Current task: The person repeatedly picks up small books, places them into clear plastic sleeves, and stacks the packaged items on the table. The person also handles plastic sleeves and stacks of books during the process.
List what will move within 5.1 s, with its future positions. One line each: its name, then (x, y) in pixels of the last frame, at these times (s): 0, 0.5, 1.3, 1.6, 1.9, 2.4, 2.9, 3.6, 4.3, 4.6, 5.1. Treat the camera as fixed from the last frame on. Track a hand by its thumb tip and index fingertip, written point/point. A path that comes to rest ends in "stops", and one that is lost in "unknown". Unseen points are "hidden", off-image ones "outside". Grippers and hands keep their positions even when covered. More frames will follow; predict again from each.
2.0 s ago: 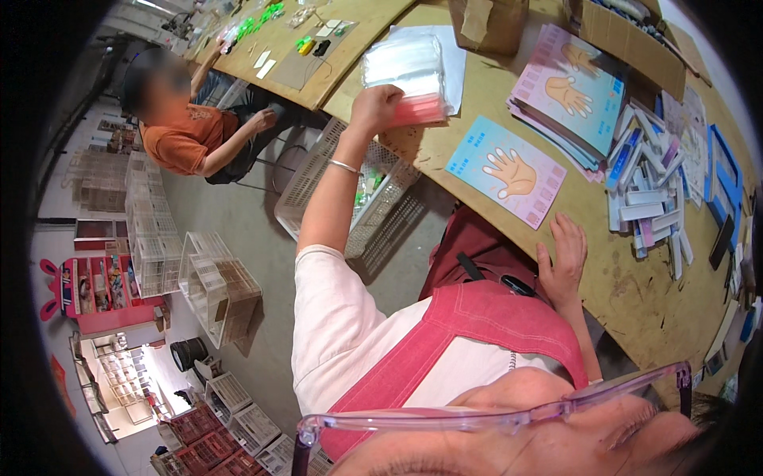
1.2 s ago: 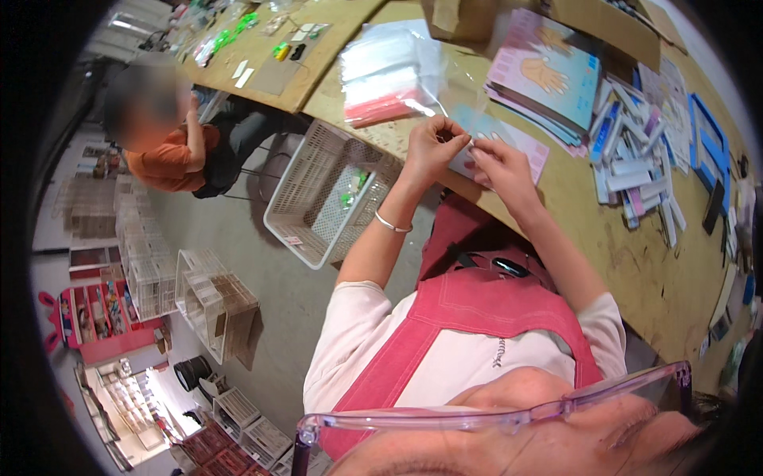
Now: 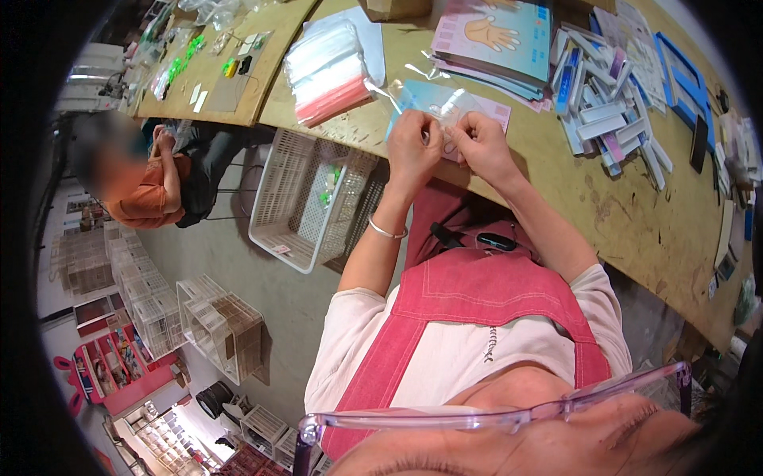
pink and blue booklet with hand picture: (449, 114) (449, 114) (451, 138) (451, 144) (503, 139) (567, 180) (563, 179) (569, 202) (544, 208) (538, 214) (540, 204)
clear plastic zip sleeve: (423, 95) (453, 141) (421, 112) (423, 113) (415, 108) (440, 122) (440, 122) (442, 123) (444, 122) (443, 123) (464, 136)
left hand: (434, 121)/(429, 124) (438, 154)/(438, 142) (413, 155)/(407, 131) (413, 152)/(405, 132) (418, 147)/(413, 133) (478, 157)/(477, 139) (482, 157)/(481, 140) (481, 156)/(479, 138) (490, 151)/(493, 135) (495, 148)/(497, 138) (488, 161)/(496, 151)
right hand: (448, 132)/(456, 140) (470, 136)/(472, 128) (491, 143)/(502, 107) (502, 134)/(496, 126) (531, 160)/(528, 152) (584, 206)/(588, 197) (609, 211)/(609, 201) (567, 235)/(577, 205) (549, 226)/(546, 195) (545, 224)/(536, 194) (542, 207)/(534, 189)

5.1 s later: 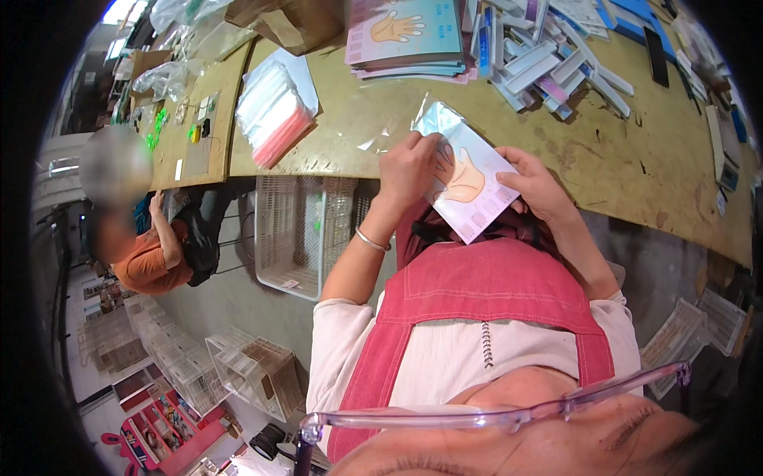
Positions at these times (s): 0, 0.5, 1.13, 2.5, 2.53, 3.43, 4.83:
pink and blue booklet with hand picture: (463, 174) (459, 169) (455, 171) (421, 142) (418, 139) (384, 130) (374, 140)
clear plastic zip sleeve: (399, 133) (399, 135) (410, 139) (420, 141) (417, 138) (388, 130) (376, 142)
left hand: (430, 149)/(435, 137) (427, 153)/(430, 140) (427, 167)/(431, 154) (446, 179)/(449, 171) (448, 179)/(451, 172) (418, 163)/(416, 157) (362, 128)/(366, 121)
right hand: (497, 176)/(485, 161) (495, 188)/(488, 185) (499, 180)/(492, 179) (463, 175)/(463, 191) (459, 171)/(458, 185) (529, 95)/(528, 83) (418, 135)/(405, 122)

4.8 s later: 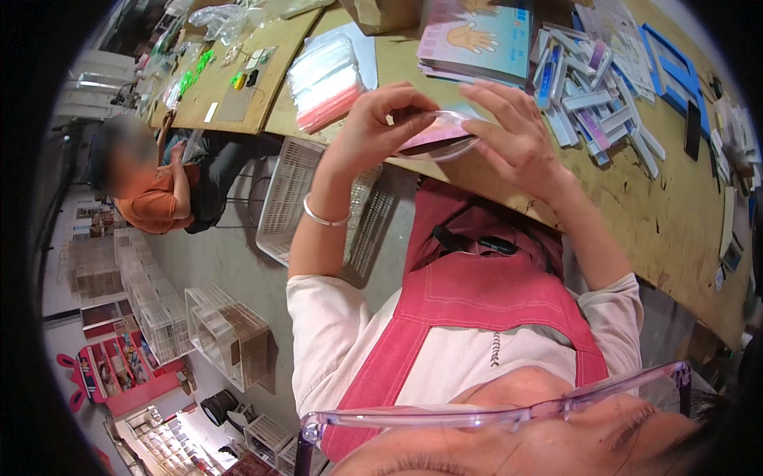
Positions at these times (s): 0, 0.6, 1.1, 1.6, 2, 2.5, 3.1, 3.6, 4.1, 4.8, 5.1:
pink and blue booklet with hand picture: (438, 131) (457, 152) (443, 154) (457, 163) (463, 152) (596, 252) hidden hidden hidden hidden hidden
clear plastic zip sleeve: (439, 133) (455, 145) (444, 149) (457, 160) (464, 149) (596, 252) hidden hidden hidden hidden hidden
pink and blue booklet with hand picture: (473, 40) (473, 40) (473, 40) (473, 40) (473, 40) (473, 40) (473, 40) (473, 40) (481, 39) (479, 42) (525, 18)
left hand: (430, 117)/(434, 111) (383, 108)/(390, 101) (402, 103)/(402, 98) (434, 113)/(430, 111) (390, 101)/(392, 102) (580, 162)/(590, 165) (497, 145)/(498, 122) (412, 83)/(404, 65) (430, 70)/(424, 60) (428, 62)/(417, 50) (489, 102)/(483, 61)
right hand: (479, 139)/(472, 124) (483, 114)/(487, 117) (496, 152)/(500, 142) (449, 118)/(453, 114) (535, 173)/(537, 167) (593, 276)/(603, 255) (604, 283)/(615, 271) (562, 159)/(563, 144) (498, 75)/(501, 51) (508, 49)/(511, 45) (562, 69)/(564, 62)

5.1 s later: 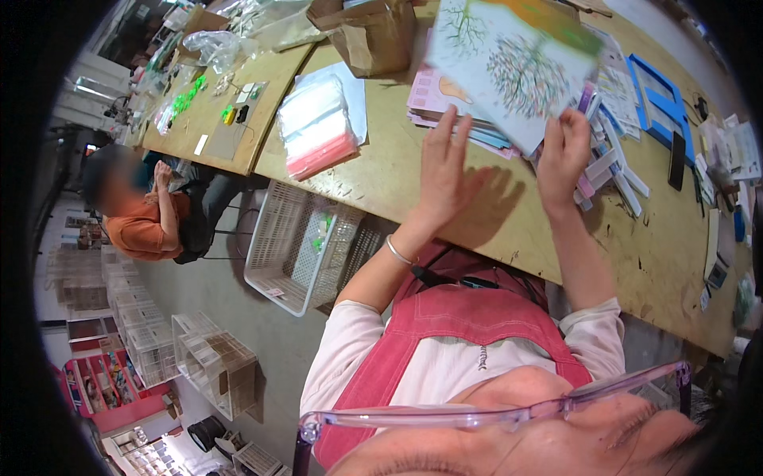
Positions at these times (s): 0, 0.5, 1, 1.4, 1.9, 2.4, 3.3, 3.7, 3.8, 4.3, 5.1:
pink and blue booklet with hand picture: (510, 69) (464, 203) (455, 199) (455, 188) stops
left hand: (471, 157)/(466, 119) (430, 265)/(443, 251) (412, 194)/(400, 175) (467, 210)/(458, 177) (466, 218)/(454, 184) unknown
right hand: (544, 121)/(546, 114) (529, 254)/(535, 222) (498, 183)/(502, 183) (488, 166)/(501, 158) (484, 175)/(498, 169) (486, 170)/(498, 164) (488, 169)/(499, 163) (478, 220)/(479, 196) stops

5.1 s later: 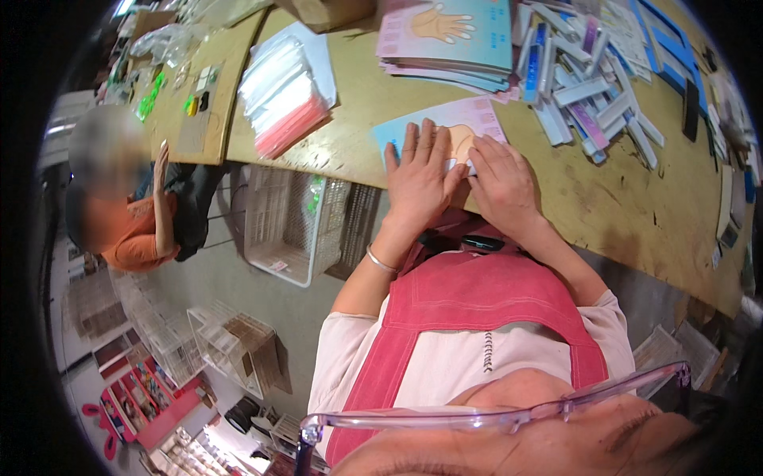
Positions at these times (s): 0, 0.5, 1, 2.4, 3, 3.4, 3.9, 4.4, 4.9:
pink and blue booklet with hand picture: (441, 139) (442, 141) (442, 141) (441, 140) (441, 140) (441, 140) (442, 143) (432, 152) (469, 154)
clear plastic zip sleeve: hidden hidden hidden hidden hidden hidden hidden (266, 110) (282, 96)
left hand: (460, 166)/(442, 128) (463, 165)/(442, 129) (463, 165)/(442, 129) (429, 172)/(417, 137) (410, 191)/(409, 162) (420, 209)/(417, 175) (398, 186)/(398, 175) (367, 176)/(367, 168) (279, 119)/(280, 114)

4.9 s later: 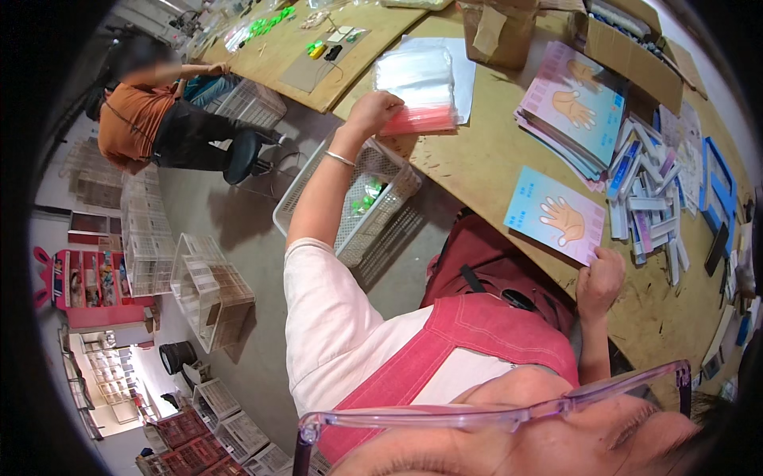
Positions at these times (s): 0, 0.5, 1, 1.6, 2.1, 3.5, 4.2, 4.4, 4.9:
pink and blue booklet with hand picture: (556, 217) (562, 222) (562, 222) (562, 222) (562, 222) (550, 216) (555, 221) (554, 220) (599, 231)
clear plastic zip sleeve: (415, 90) (416, 93) (464, 147) (459, 156) (464, 150) (423, 135) (486, 171) (486, 169) (493, 172)
left hand: (398, 108)/(400, 105) (392, 88)/(392, 89) (499, 185)/(492, 181) (495, 191)/(487, 189) (476, 168)/(468, 168) (405, 92)/(401, 88) (505, 208)/(509, 195) (504, 206)/(507, 193) (514, 206)/(518, 187)
right hand: (590, 266)/(592, 261) (596, 283)/(601, 265) (502, 178)/(500, 183) (503, 178)/(502, 186) (493, 177)/(499, 185) (574, 230)/(584, 206) (599, 261)/(608, 248) (612, 249)/(610, 241) (598, 280)/(600, 269)

